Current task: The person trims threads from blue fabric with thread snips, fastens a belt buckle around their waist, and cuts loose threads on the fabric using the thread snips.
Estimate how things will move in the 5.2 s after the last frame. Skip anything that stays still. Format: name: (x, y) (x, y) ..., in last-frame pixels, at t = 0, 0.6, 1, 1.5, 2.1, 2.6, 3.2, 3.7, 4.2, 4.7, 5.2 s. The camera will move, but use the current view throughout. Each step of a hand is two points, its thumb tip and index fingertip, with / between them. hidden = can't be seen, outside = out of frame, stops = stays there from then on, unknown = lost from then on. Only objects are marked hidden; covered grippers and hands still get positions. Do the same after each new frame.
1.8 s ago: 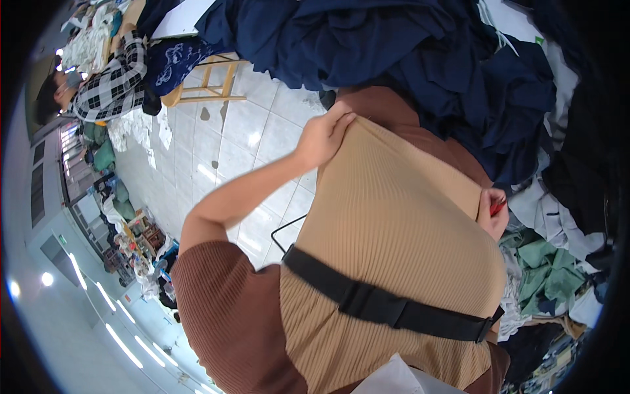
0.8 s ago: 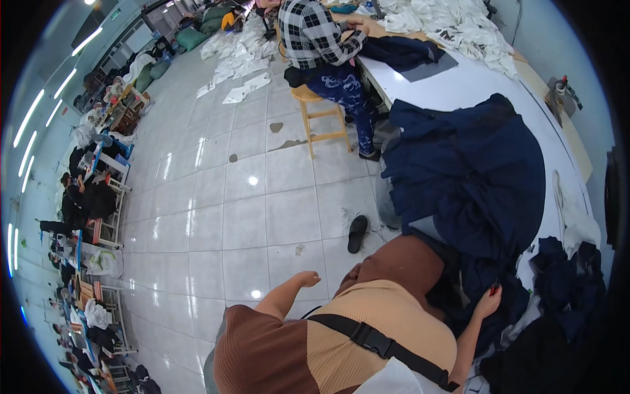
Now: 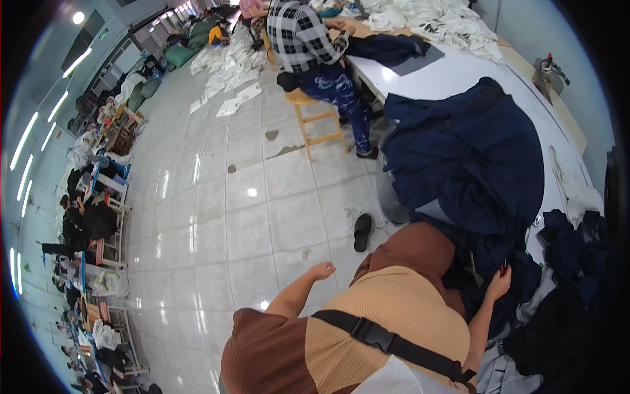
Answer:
red thread snips: (503, 270) (496, 277) (493, 282) (491, 288) (490, 295) (533, 334) (492, 362) hidden (505, 327) (480, 328) (499, 316)
navy garment with gray trim: (485, 256) (485, 256) (485, 256) (485, 256) (487, 261) (522, 240) (518, 244) (556, 229) (531, 240) (520, 256) (514, 250)
left hand: (334, 270)/(331, 270) (393, 77)/(381, 59) (476, 106)/(475, 103) (452, 257)/(473, 230) (451, 259)/(472, 235) (488, 146)/(482, 153) (448, 149)/(437, 150) (493, 106)/(494, 109) (508, 186)/(505, 178) (506, 255)/(514, 253) (478, 291)/(483, 284)
right hand: (500, 270)/(508, 264) (494, 280)/(502, 273) (491, 285)/(499, 277) (490, 285)/(495, 280) (490, 287)/(493, 284) (530, 317)/(534, 311) (500, 346)/(505, 346) (552, 361)/(556, 355) (508, 317)/(516, 310) (481, 318)/(481, 309) (499, 302)/(500, 307)

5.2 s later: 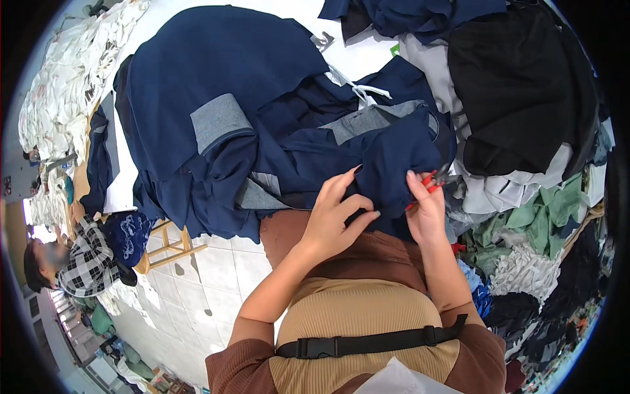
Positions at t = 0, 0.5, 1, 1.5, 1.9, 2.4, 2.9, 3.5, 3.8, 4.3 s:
red thread snips: (430, 184) (467, 198) (422, 212) (452, 198) (416, 219) (408, 217) (395, 210) (408, 184) (386, 201) (373, 206)
navy garment with gray trim: (335, 158) (330, 170) (328, 175) (332, 175) (333, 174) (332, 173) (329, 172) (320, 180) (329, 169) (327, 172)
left hand: (372, 215)/(367, 204) (327, 190)/(331, 193) (344, 218)/(341, 217) (366, 213)/(368, 202) (364, 214)/(365, 202) (365, 217)/(370, 205) (364, 216)/(370, 207) (274, 171)/(282, 160) (327, 180)/(329, 170) (340, 206)/(346, 193)
right hand: (410, 174)/(418, 174) (453, 187)/(446, 177) (394, 213)/(391, 203) (432, 203)/(430, 171) (408, 224)/(410, 204) (400, 224)/(398, 205) (398, 216)/(392, 199) (388, 189)/(379, 152) (398, 195)/(380, 183) (383, 201)/(374, 208)

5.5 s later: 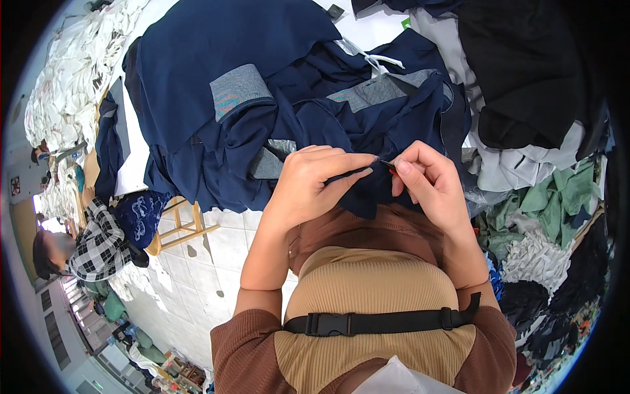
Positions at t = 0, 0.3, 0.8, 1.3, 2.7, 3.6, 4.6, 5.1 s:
red thread snips: (392, 169) (392, 169) (392, 171) (424, 168) (413, 173) (399, 173) (400, 115) (401, 124)
navy garment with gray trim: (340, 130) (340, 131) (343, 132) (343, 135) (337, 131) (315, 134) (308, 137) (310, 123)
left hand: (356, 172)/(366, 159) (356, 173)/(365, 161) (365, 177)/(374, 162) (369, 182)/(376, 171) (356, 157)/(369, 146) (353, 159)/(366, 150) (343, 146)/(344, 141) (353, 146)/(354, 138)
right hand: (400, 165)/(399, 174) (400, 166)/(399, 172) (396, 175)/(397, 171) (408, 173)/(404, 157) (399, 178)/(402, 148) (392, 176)/(395, 148) (377, 114)/(376, 113) (373, 124)/(370, 115)

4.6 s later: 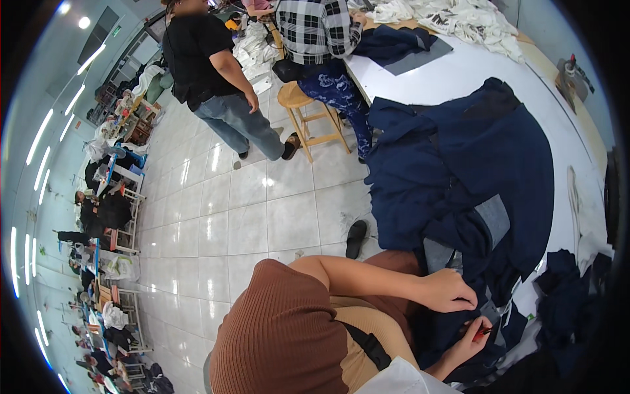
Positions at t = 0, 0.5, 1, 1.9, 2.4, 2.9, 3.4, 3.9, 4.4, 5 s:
red thread snips: (480, 334) (476, 337) (471, 341) (482, 343) (468, 346) (479, 371) (475, 373) (471, 375) (467, 377) (463, 378)
navy garment with gray trim: (463, 276) (473, 277) (470, 279) (470, 281) (469, 282) (465, 289) (460, 324) (470, 307) (472, 317) (471, 323)
left hand: (468, 308)/(469, 307) (467, 314)/(470, 312) (462, 321)/(463, 319) (459, 323)/(462, 319) (456, 325)/(460, 322) (446, 331)/(452, 323) (433, 337)/(431, 333) (471, 274)/(492, 260) (461, 334)/(473, 332) (460, 341)/(465, 339)
right hand: (480, 319)/(479, 317) (475, 319)/(479, 315) (469, 324)/(470, 324) (480, 328)/(481, 327) (468, 331)/(471, 330) (485, 352)/(486, 354) outside/(499, 393) (503, 379)/(503, 377) (464, 359)/(467, 359) (462, 359)/(465, 359)

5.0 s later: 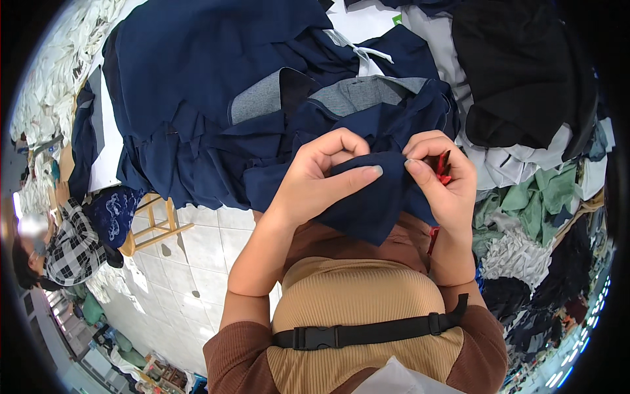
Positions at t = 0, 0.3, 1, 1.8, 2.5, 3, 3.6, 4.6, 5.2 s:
red thread snips: (443, 169) (445, 157) (411, 165) (410, 164) (403, 164) (400, 160) (405, 161) (408, 166) (410, 167)
navy garment with gray trim: (349, 143) (342, 133) (333, 122) (332, 125) (327, 125) (326, 125) (328, 126) (329, 128) (334, 130)
left hand: (371, 170)/(373, 159) (359, 152)/(369, 141) (348, 136)/(360, 127) (350, 137)/(361, 128) (351, 136)/(360, 127) (350, 136)/(362, 125) (362, 144)/(372, 125) (358, 145)/(369, 130) (367, 150)/(376, 132)
right hand: (408, 164)/(412, 158) (412, 157)/(422, 132) (404, 174)/(406, 135) (405, 175)/(404, 137) (399, 171)/(394, 134) (396, 163)/(395, 130) (392, 158)/(403, 135) (396, 164)/(405, 136) (398, 164)/(406, 141)

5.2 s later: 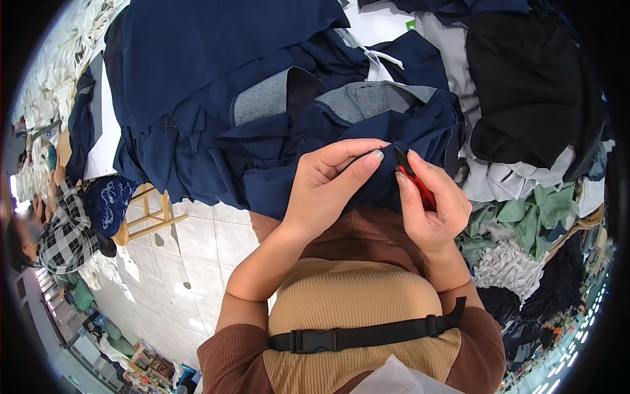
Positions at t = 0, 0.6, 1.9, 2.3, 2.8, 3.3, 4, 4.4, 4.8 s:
red thread snips: (415, 180) (416, 183) (419, 177) (419, 177) (420, 176) (402, 153) (380, 189) (377, 185) (370, 181)
right hand: (403, 175)/(414, 154) (405, 178)/(416, 154) (408, 172)/(418, 151) (407, 174)/(418, 151) (407, 172)/(419, 152) (392, 155)/(394, 130) (378, 172)/(376, 167) (374, 169)/(376, 167) (372, 164)/(371, 162)

